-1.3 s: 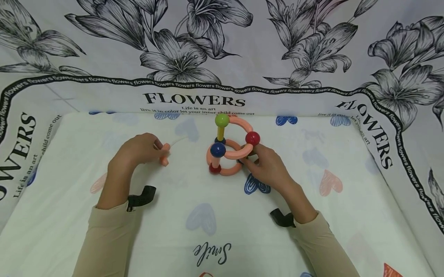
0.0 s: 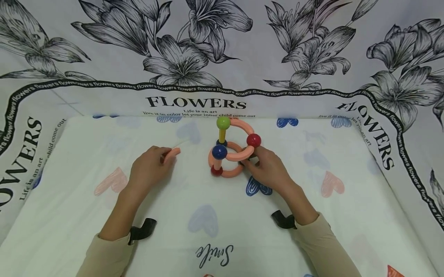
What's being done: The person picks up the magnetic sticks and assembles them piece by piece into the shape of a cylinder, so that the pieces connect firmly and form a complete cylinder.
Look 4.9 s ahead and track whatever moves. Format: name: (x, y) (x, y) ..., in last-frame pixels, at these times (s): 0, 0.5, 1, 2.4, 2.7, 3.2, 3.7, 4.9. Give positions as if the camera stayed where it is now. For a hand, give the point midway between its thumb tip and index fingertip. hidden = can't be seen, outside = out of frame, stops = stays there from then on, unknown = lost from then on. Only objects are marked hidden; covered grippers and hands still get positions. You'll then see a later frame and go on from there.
curved salmon-pink magnetic stick: (169, 155) (169, 159) (179, 142) (199, 130) (201, 131) (205, 133) (207, 134) (209, 134)
left hand: (169, 153) (171, 158) (179, 136) (201, 128) (203, 127) (205, 127) (204, 128) (207, 127)

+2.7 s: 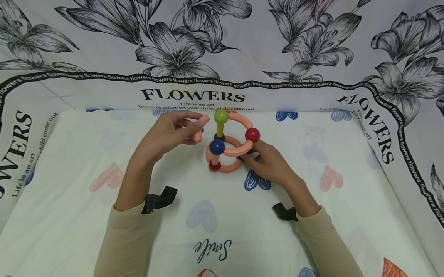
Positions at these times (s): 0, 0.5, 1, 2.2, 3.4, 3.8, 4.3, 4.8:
curved salmon-pink magnetic stick: (198, 126) (201, 128) (204, 129) (206, 129) (205, 126) stops
left hand: (200, 122) (202, 121) (201, 123) (204, 122) (205, 126) (206, 123) (198, 151) (206, 166)

